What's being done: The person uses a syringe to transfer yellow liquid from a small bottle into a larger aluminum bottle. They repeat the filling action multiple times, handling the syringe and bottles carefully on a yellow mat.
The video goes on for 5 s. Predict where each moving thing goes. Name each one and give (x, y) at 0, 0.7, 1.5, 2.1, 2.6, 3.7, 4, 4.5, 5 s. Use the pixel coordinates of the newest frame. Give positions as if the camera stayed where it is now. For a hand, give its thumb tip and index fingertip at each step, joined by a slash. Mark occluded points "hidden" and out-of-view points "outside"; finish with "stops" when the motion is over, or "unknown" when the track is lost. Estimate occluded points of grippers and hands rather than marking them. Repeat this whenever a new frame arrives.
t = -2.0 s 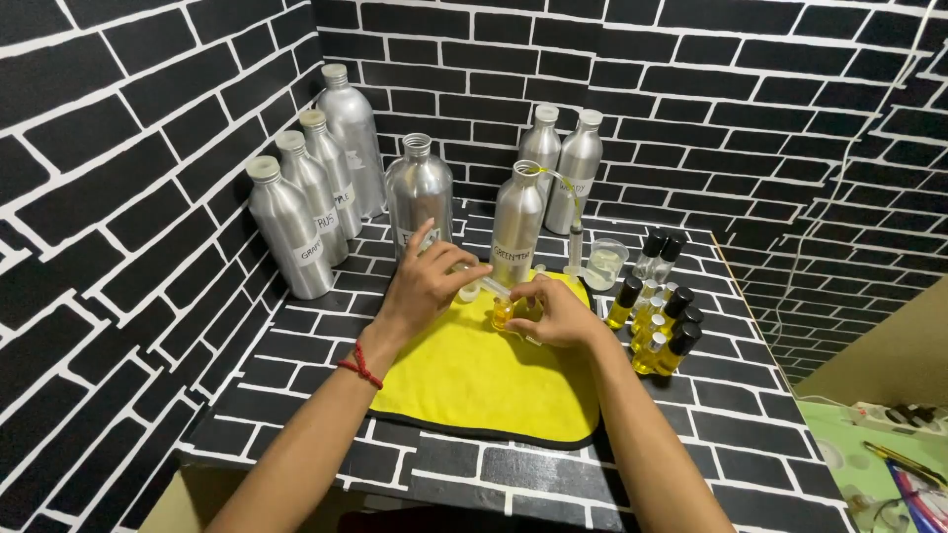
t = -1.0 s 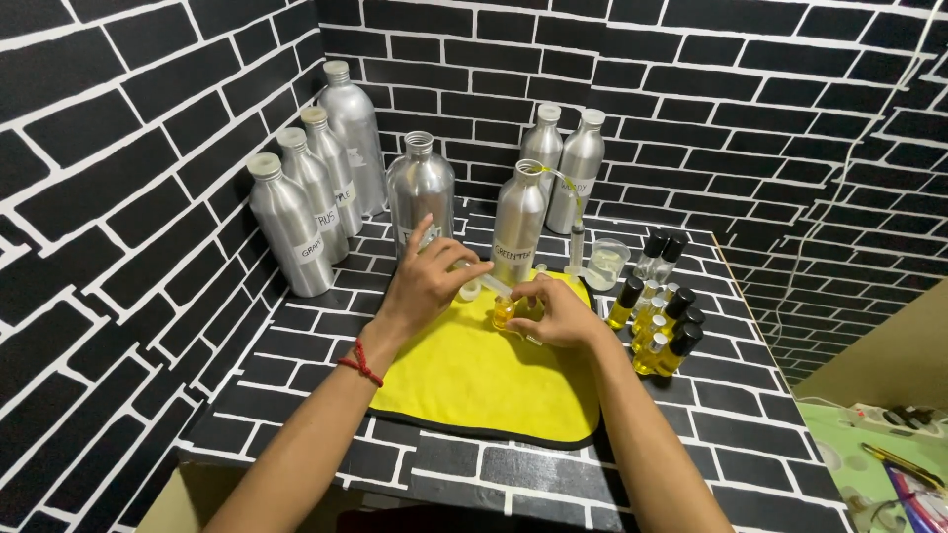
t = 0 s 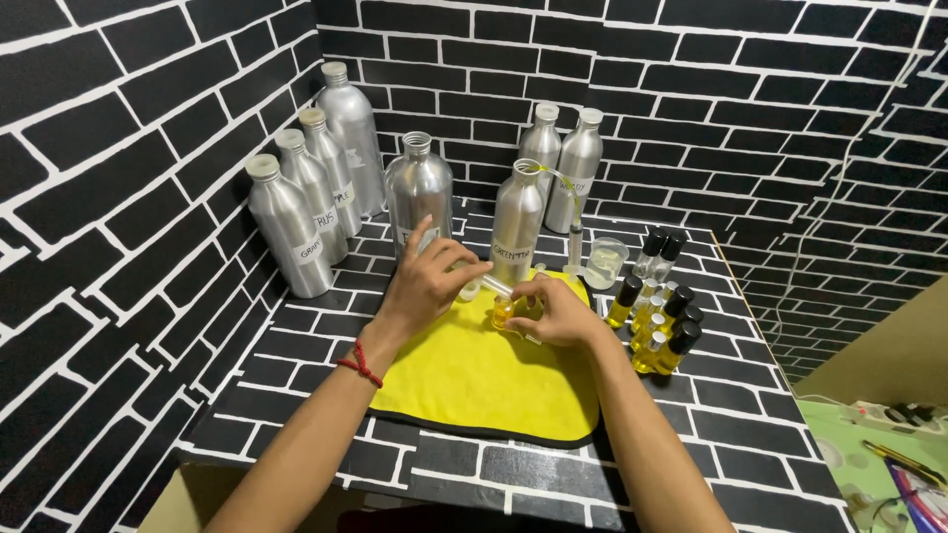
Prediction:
clear plastic measuring cylinder: (474, 274) (479, 272) (456, 280) (452, 278) (444, 280) (433, 267) (429, 259) (437, 276) (432, 309)
clear syringe with thin flexible tube: (575, 244) (575, 244) (575, 244) (575, 248) (592, 247) (554, 257) (543, 255) (535, 243) (549, 240)
left hand: (474, 273)/(488, 268) (474, 279)/(487, 264) (475, 278)/(468, 250) (469, 278)/(465, 255) (461, 267)/(463, 263) (440, 265)/(453, 255) (442, 261)/(438, 251) (455, 272)/(464, 267) (466, 294)/(473, 293)
right hand: (510, 326)/(506, 309) (508, 329)/(502, 304) (520, 323)/(507, 297) (565, 247)/(596, 213) (581, 249)/(590, 229) (543, 258)/(541, 238) (529, 260)/(527, 242) (536, 244)/(551, 219) (589, 213)/(567, 207)

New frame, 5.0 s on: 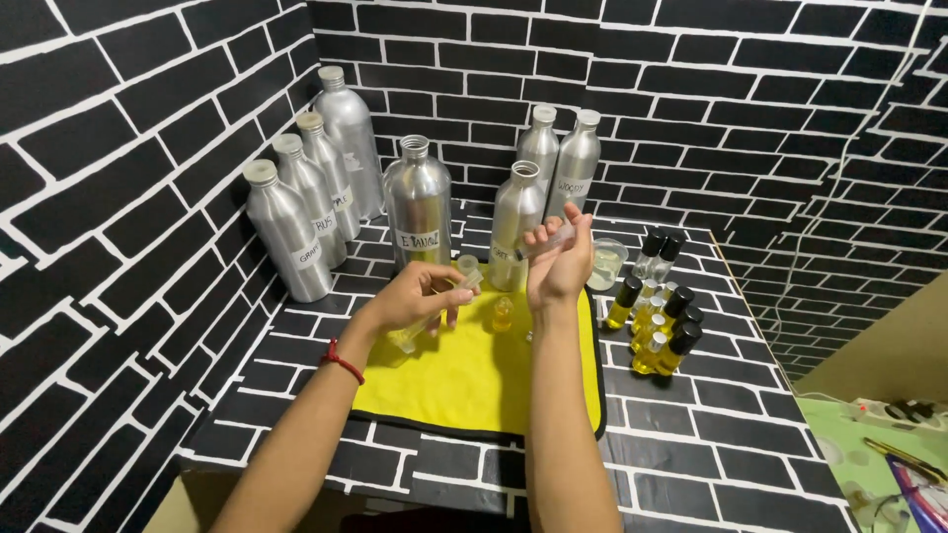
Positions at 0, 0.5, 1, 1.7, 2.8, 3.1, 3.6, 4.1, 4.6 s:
clear plastic measuring cylinder: (436, 312) (430, 332) (431, 332) (427, 333) (428, 316) stops
clear syringe with thin flexible tube: (551, 241) (563, 242) (566, 242) (568, 243) (572, 240) stops
left hand: (469, 297)/(476, 295) (472, 315)/(476, 315) (472, 316)/(477, 315) (467, 322)/(475, 319) (465, 311)/(463, 312) (463, 312)/(462, 320) (462, 310)/(464, 316) (462, 305)/(463, 310) (462, 304)/(461, 306)
right hand: (591, 215)/(569, 208) (610, 221)/(578, 214) (604, 218)/(580, 210) (603, 218)/(584, 215) (617, 216)/(582, 214) (630, 218)/(583, 196) (615, 217)/(591, 204) (625, 215)/(582, 213) (620, 218)/(597, 214)

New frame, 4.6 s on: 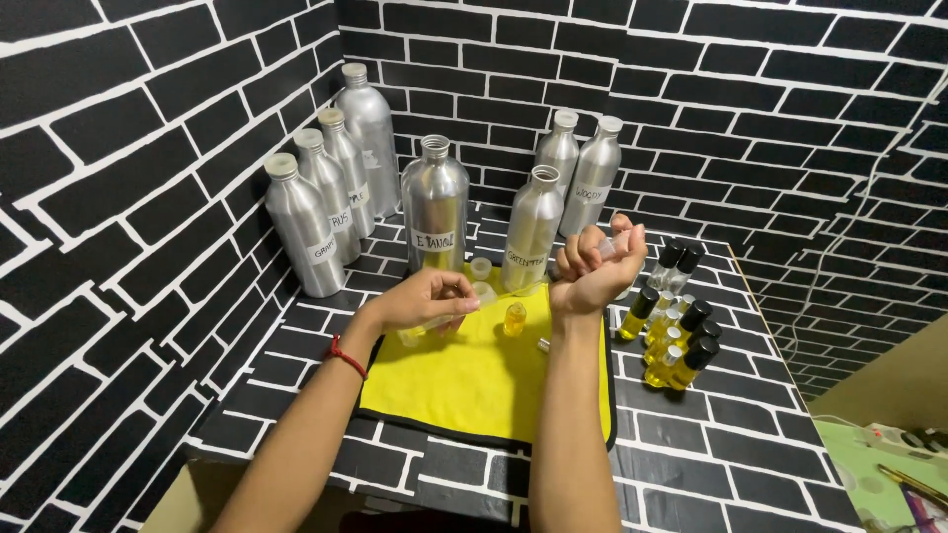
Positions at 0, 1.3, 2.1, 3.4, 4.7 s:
right hand: (641, 228)/(617, 223) (642, 226)/(604, 220) (635, 229)/(620, 211) (637, 233)/(620, 203) (643, 233)/(629, 206)

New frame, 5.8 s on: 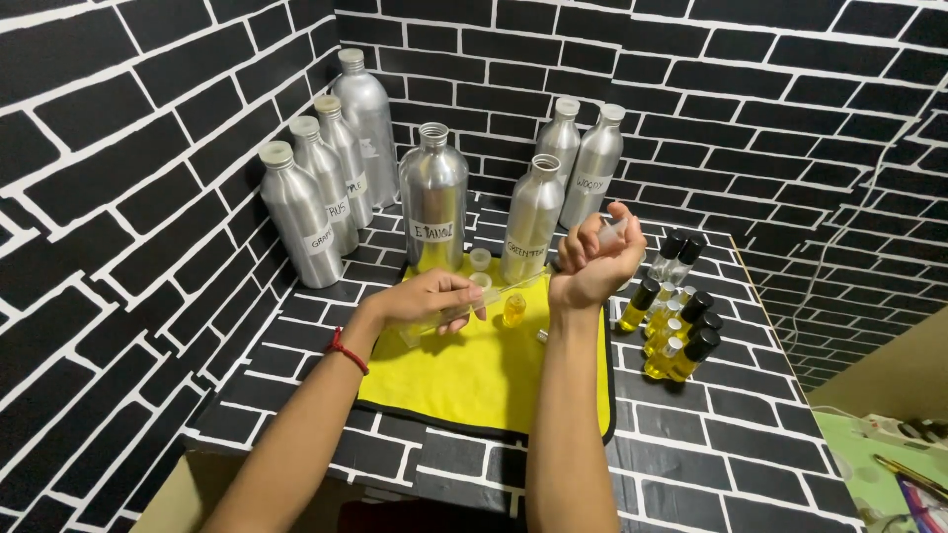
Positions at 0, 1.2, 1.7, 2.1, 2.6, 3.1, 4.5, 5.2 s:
left hand: (480, 295)/(484, 318) (479, 298)/(482, 318) (478, 302)/(478, 315) (480, 316)/(476, 311) (481, 317)/(475, 309) (479, 323)/(470, 306) (478, 300)/(483, 307) (478, 298)/(483, 300)
right hand: (641, 220)/(614, 205) (663, 226)/(621, 192) (633, 215)/(611, 200) (658, 219)/(616, 187) (640, 215)/(619, 201) (640, 220)/(618, 203) (654, 224)/(628, 194) (640, 222)/(619, 200)

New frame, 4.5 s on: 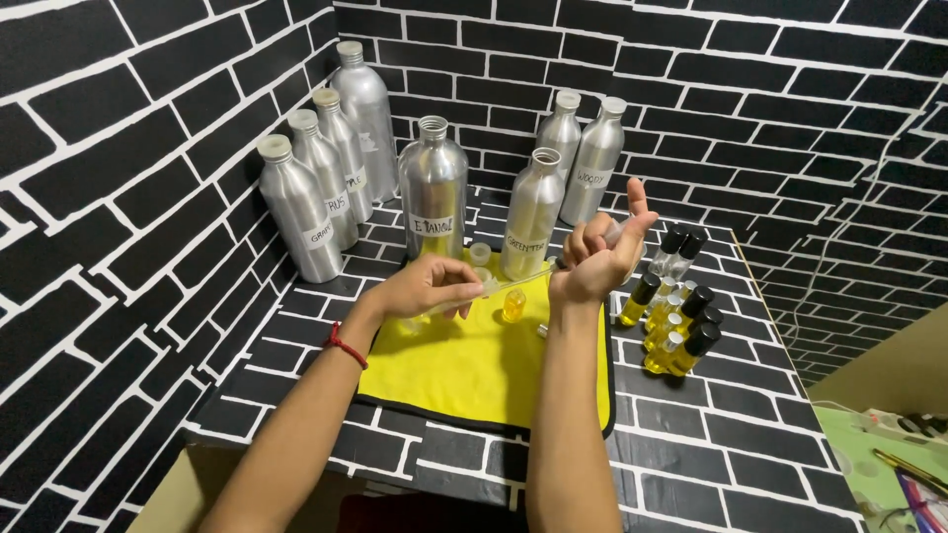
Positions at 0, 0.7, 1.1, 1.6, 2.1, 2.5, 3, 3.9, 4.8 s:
right hand: (656, 218)/(630, 187) (642, 215)/(621, 194) (655, 218)/(632, 182) (673, 232)/(626, 175) (641, 207)/(615, 186) (667, 226)/(620, 178) (644, 210)/(603, 203) (647, 213)/(608, 204) (670, 215)/(649, 205)

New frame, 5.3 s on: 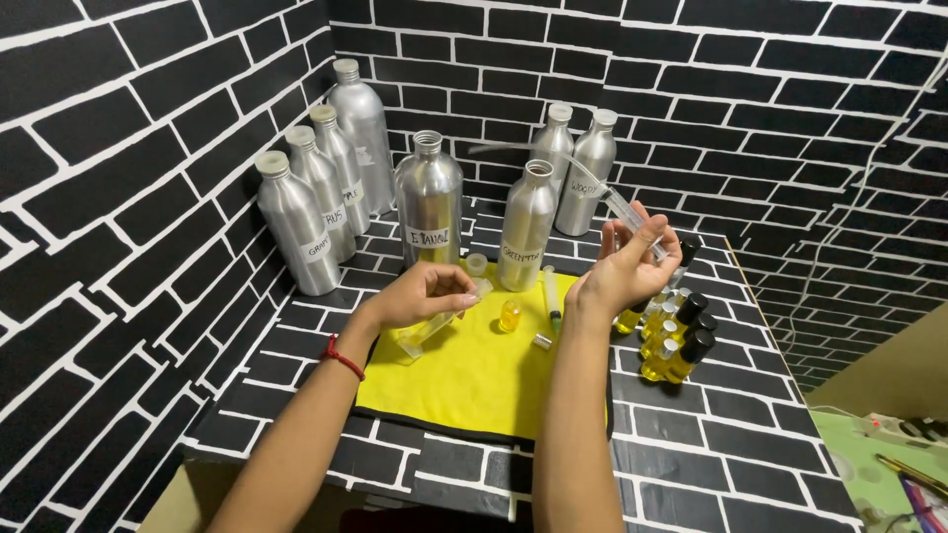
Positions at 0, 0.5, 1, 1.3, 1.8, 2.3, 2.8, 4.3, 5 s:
clear plastic measuring cylinder: (443, 318) (442, 319) (443, 318) (445, 306) (449, 286) (452, 281) (433, 255) (497, 170) (498, 161)
clear syringe with thin flexible tube: (633, 221) (599, 259) hidden hidden hidden hidden hidden hidden hidden
left hand: (477, 304)/(479, 299) (477, 303)/(479, 299) (476, 302)/(478, 296) (474, 296)/(471, 286) (476, 290)/(470, 275) (477, 283)/(469, 270) (450, 243)/(447, 238) (503, 177)/(509, 161) (498, 165)/(512, 156)
right hand: (666, 218)/(663, 229) (579, 241)/(591, 246) (568, 277)/(568, 257) (563, 268)/(561, 250) (556, 276)/(555, 264) (556, 285)/(546, 275) (560, 283)/(550, 273) (555, 290)/(550, 273) (556, 290)/(548, 271)

